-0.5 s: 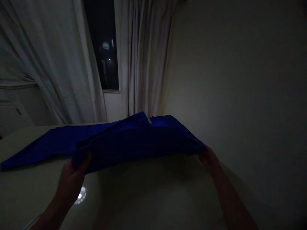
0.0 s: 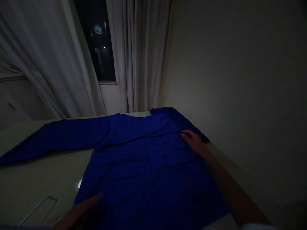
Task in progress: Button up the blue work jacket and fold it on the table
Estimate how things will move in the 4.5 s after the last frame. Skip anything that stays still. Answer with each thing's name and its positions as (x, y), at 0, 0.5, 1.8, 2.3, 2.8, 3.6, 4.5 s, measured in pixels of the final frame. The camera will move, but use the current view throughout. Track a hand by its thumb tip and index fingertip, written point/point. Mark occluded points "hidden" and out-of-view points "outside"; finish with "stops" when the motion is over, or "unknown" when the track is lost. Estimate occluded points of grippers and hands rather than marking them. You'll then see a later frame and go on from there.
blue work jacket with green stripes: (146, 163) (142, 158) (147, 157) (146, 156) (146, 157) (149, 159) (150, 154)

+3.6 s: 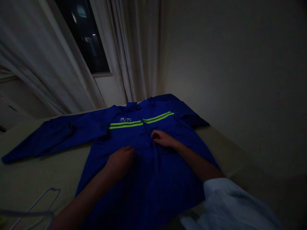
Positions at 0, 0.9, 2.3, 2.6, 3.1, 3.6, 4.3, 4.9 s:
left hand: (132, 155)/(133, 158) (145, 130)/(146, 129) (145, 129)/(146, 127) (145, 130)/(147, 126) (146, 130)/(148, 126) (146, 129)/(148, 127) (148, 127)/(148, 126) (152, 134)/(147, 142)
right hand: (154, 141)/(152, 139) (151, 138)/(150, 134) (148, 129)/(148, 130) (149, 128)/(147, 128) (150, 127)/(149, 128) (149, 128)/(149, 129) (150, 146)/(151, 143) (151, 143)/(151, 143)

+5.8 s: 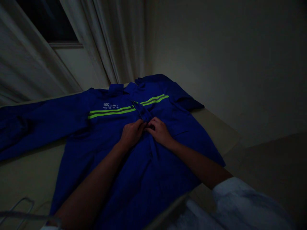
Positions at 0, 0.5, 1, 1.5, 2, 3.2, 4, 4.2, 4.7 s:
left hand: (144, 124)/(142, 128) (144, 123)/(142, 126) (144, 124)/(143, 128) (145, 124)/(144, 128) (145, 124)/(144, 129) (144, 121)/(141, 125) (142, 121)/(140, 125) (143, 122)/(142, 125) (144, 119)/(142, 121)
right hand: (145, 128)/(147, 129) (145, 129)/(145, 130) (145, 129)/(146, 132) (145, 129)/(146, 130) (145, 129)/(146, 131) (144, 130)/(145, 130) (144, 129)/(143, 130) (144, 129)/(146, 127) (146, 138)/(148, 132)

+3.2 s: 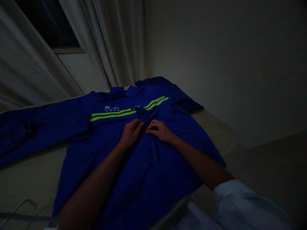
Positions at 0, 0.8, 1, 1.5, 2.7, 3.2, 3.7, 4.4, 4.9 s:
left hand: (144, 123)/(141, 127) (143, 123)/(140, 127) (144, 123)/(142, 127) (144, 121)/(142, 123) (158, 140)/(150, 142) (157, 140)/(150, 142) (162, 138)/(154, 141) (160, 141)/(151, 147) (161, 138)/(153, 143)
right hand: (145, 132)/(146, 132) (144, 131)/(143, 132) (144, 131)/(146, 128) (146, 139)/(149, 134) (157, 153)/(156, 154) (158, 152)/(156, 153) (158, 151)/(156, 153) stops

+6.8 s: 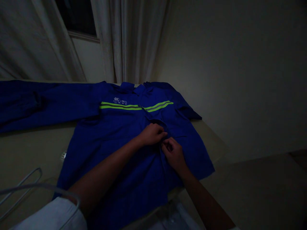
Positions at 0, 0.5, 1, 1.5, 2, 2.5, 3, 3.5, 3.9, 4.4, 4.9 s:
blue work jacket with green stripes: (149, 133) (149, 132) (149, 132) (148, 130) (148, 128) (142, 125) (144, 127) (146, 130) stops
left hand: (167, 134)/(160, 138) (167, 130)/(164, 133) (156, 116)/(153, 121) (146, 119)/(147, 111) (147, 123)/(152, 115) (147, 124)/(153, 117) (145, 123)/(149, 117) (150, 120)/(150, 115) (145, 117)/(147, 118) (142, 117)/(143, 116) (142, 116)/(145, 116)
right hand: (162, 144)/(163, 146) (159, 146)/(164, 145) (173, 145)/(174, 147) (159, 149)/(156, 146) (136, 103)/(141, 98) unknown

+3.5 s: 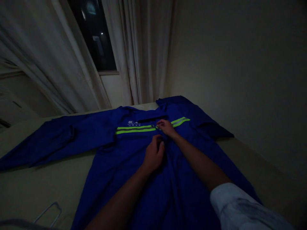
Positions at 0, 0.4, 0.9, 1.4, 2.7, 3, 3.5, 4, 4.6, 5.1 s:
left hand: (163, 143)/(163, 137) (158, 139)/(161, 140) (155, 138)/(156, 136) (155, 138)/(158, 138) (157, 139)/(161, 135) (156, 137)/(159, 136) (157, 138)/(158, 137) (156, 140)/(157, 138) stops
right hand: (156, 125)/(156, 124) (158, 125)/(155, 124) (154, 127)/(156, 127) (163, 136)/(163, 136) (161, 137)/(162, 139) (161, 138)/(159, 136) stops

